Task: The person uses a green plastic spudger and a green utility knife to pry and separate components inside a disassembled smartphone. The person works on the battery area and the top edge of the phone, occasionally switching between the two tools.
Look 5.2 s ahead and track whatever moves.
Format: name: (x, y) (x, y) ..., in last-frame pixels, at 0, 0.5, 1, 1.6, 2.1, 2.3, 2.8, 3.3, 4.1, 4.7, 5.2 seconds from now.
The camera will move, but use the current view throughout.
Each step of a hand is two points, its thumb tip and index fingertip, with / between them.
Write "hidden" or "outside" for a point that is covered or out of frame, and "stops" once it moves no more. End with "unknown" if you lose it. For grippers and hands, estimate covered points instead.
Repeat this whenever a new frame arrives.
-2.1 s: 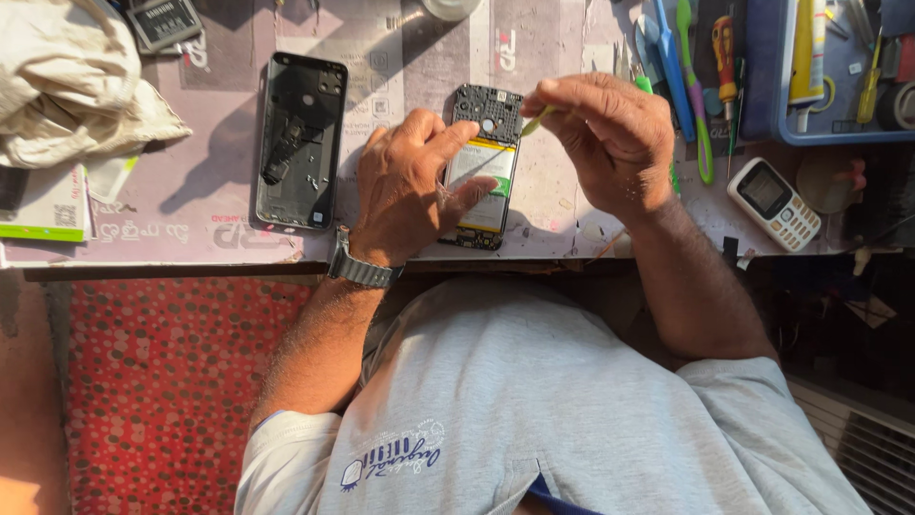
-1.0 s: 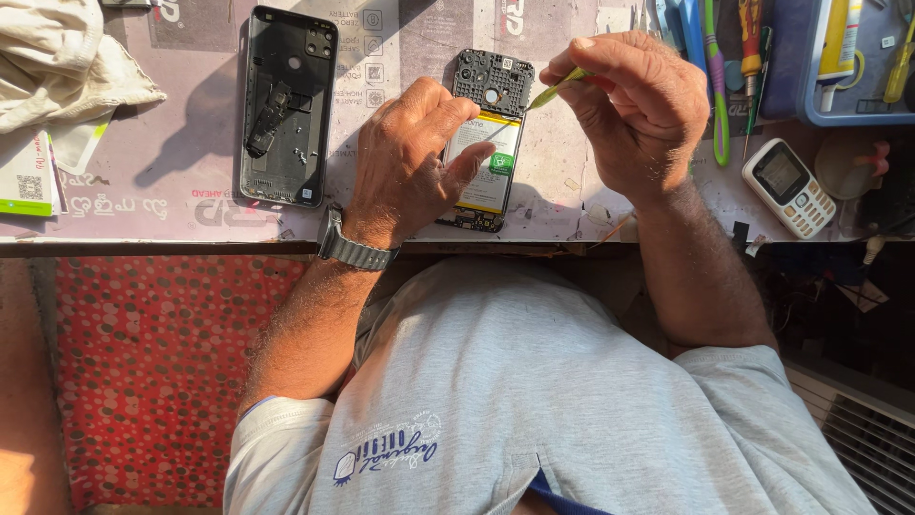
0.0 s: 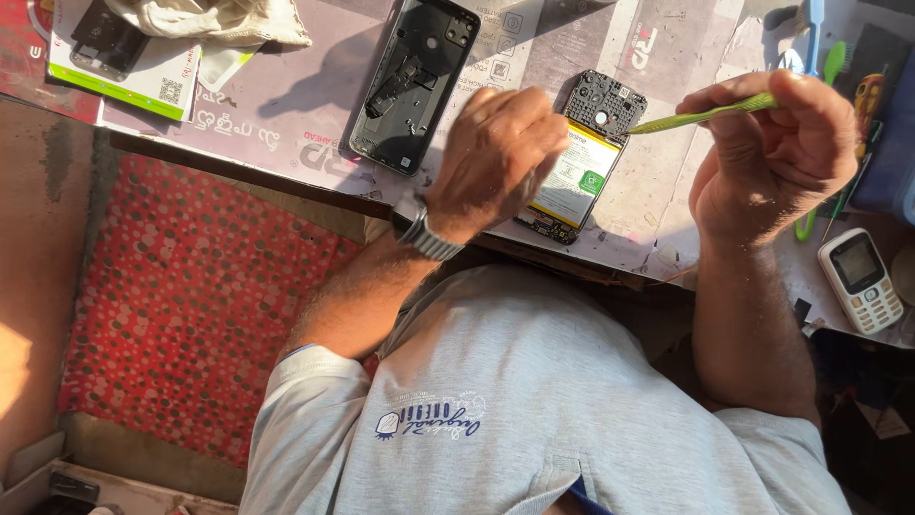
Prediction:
thin lime-green screwdriver-like tool: (708, 114) (744, 93) (720, 87) (729, 74) (736, 69) (726, 70) (724, 69) (705, 77) (720, 72) (709, 74) (717, 68)
left hand: (566, 132)/(547, 142) (465, 109)/(460, 96) (592, 109)/(597, 65) (590, 115)/(593, 83) (600, 122)/(590, 90) (594, 120)/(592, 90) (594, 121)/(593, 90) (595, 118)/(594, 89) stops
right hand: (724, 118)/(782, 83) (772, 92)/(843, 52) (716, 79)/(754, 48) (713, 76)/(784, 23) (732, 57)/(811, 26) (720, 61)/(790, 34) (713, 68)/(775, 42) (702, 80)/(734, 52) (714, 73)/(763, 38) (697, 69)/(729, 33) (715, 62)/(753, 21)

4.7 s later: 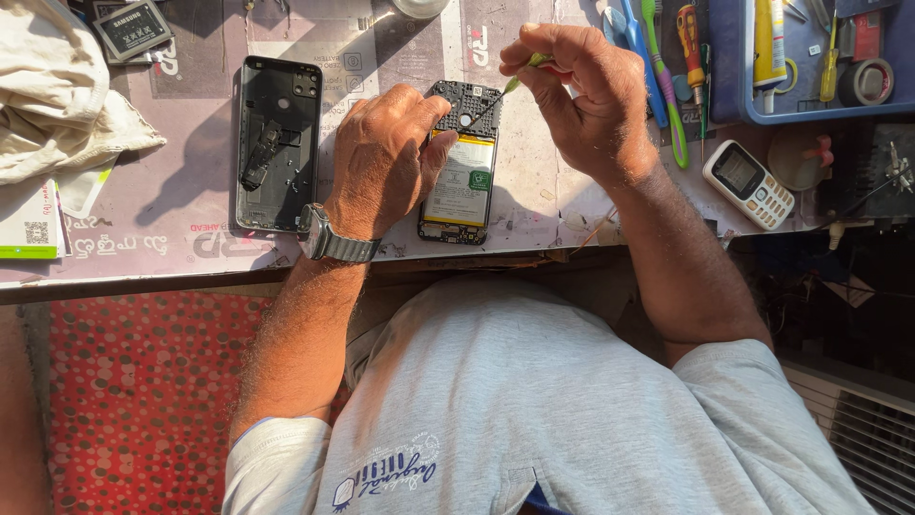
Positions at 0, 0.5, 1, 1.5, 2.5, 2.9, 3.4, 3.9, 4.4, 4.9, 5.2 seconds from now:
right hand: (516, 68)/(522, 33) (529, 57)/(537, 16) (529, 56)/(543, 12) (516, 64)/(538, 26) (511, 60)/(522, 32) (513, 63)/(525, 33) (513, 70)/(518, 26) stops

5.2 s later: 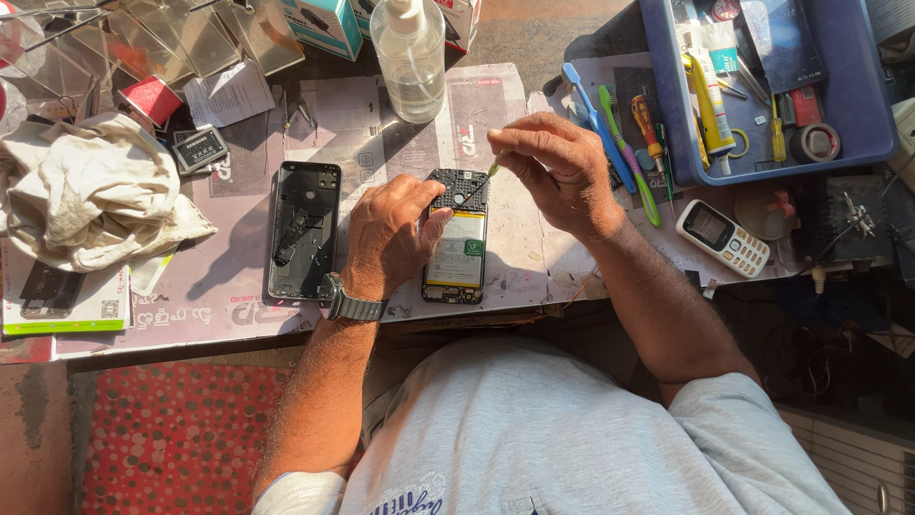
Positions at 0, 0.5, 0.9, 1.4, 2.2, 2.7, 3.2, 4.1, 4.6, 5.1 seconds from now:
thin lime-green screwdriver-like tool: (497, 162) (497, 165) (499, 161) (500, 160) (502, 161) (502, 159) (497, 161) (498, 160) (477, 180) (512, 151)
left hand: (454, 210)/(440, 188) (450, 212)/(439, 187) (454, 212)/(439, 189) (454, 211)/(440, 188) (453, 212)/(441, 189) (454, 213)/(439, 190) (454, 212)/(437, 192) (452, 212)/(437, 191) (457, 214)/(441, 207) (325, 242)/(318, 244)
right hand: (495, 162)/(489, 136) (495, 164)/(490, 137) (495, 160)/(489, 132) (497, 164)/(489, 136) (500, 166)/(491, 137) (499, 159)/(489, 134) (489, 164)/(489, 141) (496, 157)/(495, 131) (489, 175)/(493, 145) (521, 144)/(538, 118)

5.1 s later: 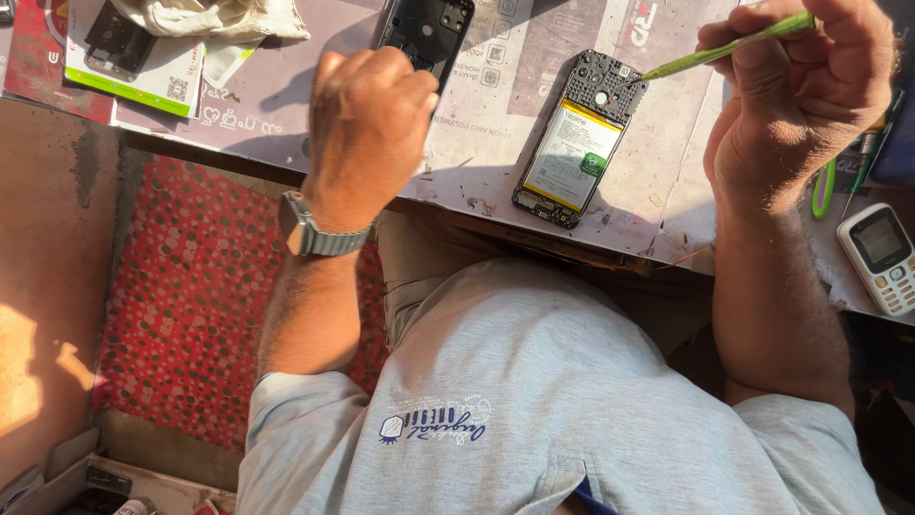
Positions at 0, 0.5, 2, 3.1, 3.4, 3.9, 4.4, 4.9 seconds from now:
thin lime-green screwdriver-like tool: (726, 50) (701, 61) (658, 55) (681, 54) (664, 60) (679, 63) (681, 63) (695, 64)
left hand: (440, 96)/(433, 96) (513, 84)/(517, 56) (586, 89)/(611, 50) (588, 90)/(598, 63) (589, 93)/(593, 82) (580, 101)/(585, 89) (569, 96)/(593, 59) (565, 104)/(582, 64)
right hand: (744, 44)/(798, 10) (712, 48)/(775, 9) (639, 82)/(681, 34) (646, 71)/(696, 17) (639, 81)/(677, 34) (675, 59)/(734, 17) (683, 64)/(746, 31) (698, 70)/(764, 36)

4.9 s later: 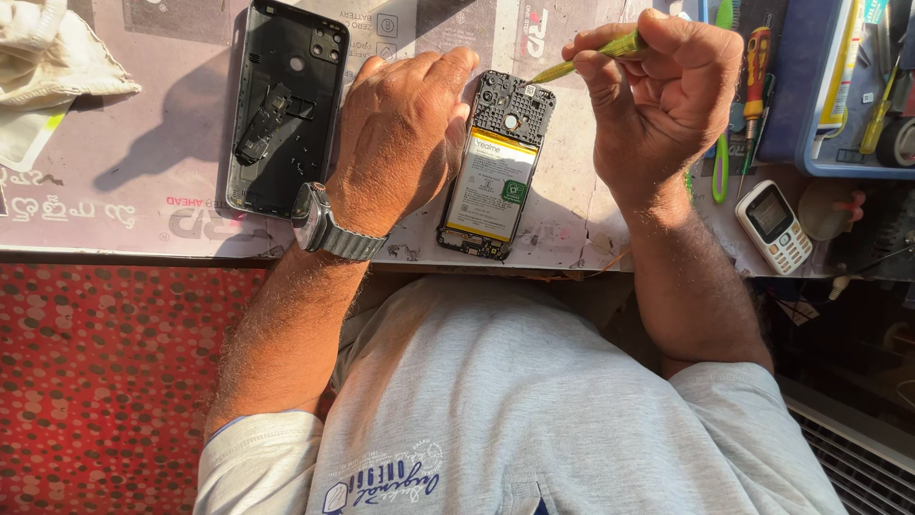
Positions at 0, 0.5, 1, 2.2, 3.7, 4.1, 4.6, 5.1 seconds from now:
thin lime-green screwdriver-like tool: (586, 59) (569, 61) (549, 79) (532, 47) (541, 52) stops
left hand: (460, 105)/(470, 61) (476, 113)/(473, 78) (476, 115)/(473, 83) (487, 88)/(498, 59) (492, 85)/(503, 52) (495, 85)/(510, 47) (489, 91)/(497, 60) (492, 91)/(496, 56)
right hand: (590, 64)/(650, 27) (567, 60)/(618, 30) (537, 82)/(571, 56) (533, 35)/outside (540, 58)/(544, 12) (543, 59)/(549, 13) (544, 57)/(547, 21) (539, 65)/(545, 17)

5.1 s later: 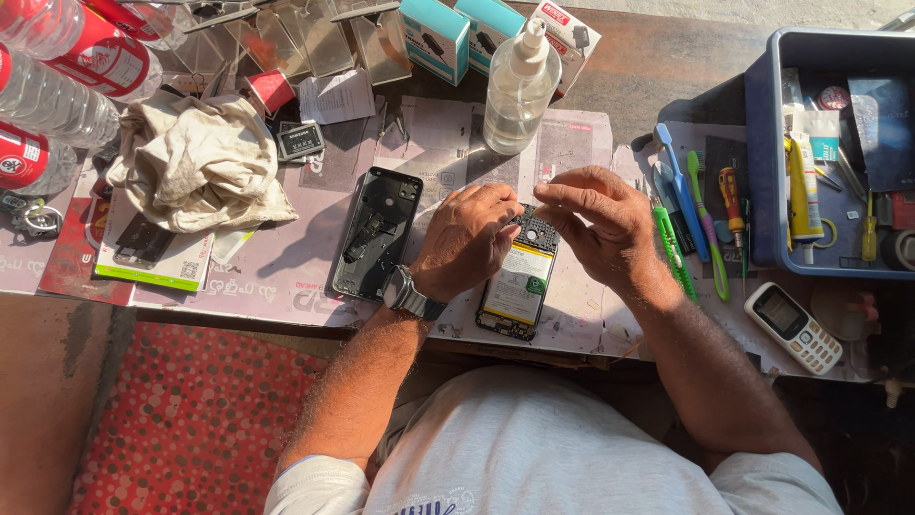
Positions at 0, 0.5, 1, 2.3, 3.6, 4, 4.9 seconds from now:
thin lime-green screwdriver-like tool: (542, 206) (543, 207) (546, 200) (544, 200) (525, 210) (518, 210) (517, 204)
left hand: (518, 231)/(519, 211) (518, 231)/(517, 211) (518, 232)/(518, 212) (501, 221)/(493, 230) (519, 255)/(495, 226) (517, 257)/(497, 232) (513, 247)/(502, 227)
right hand: (541, 212)/(539, 187) (543, 207)/(540, 185) (545, 206)/(543, 181) (556, 198)/(562, 172) (528, 204)/(534, 188) (520, 208)/(523, 192) (518, 205)/(512, 184)

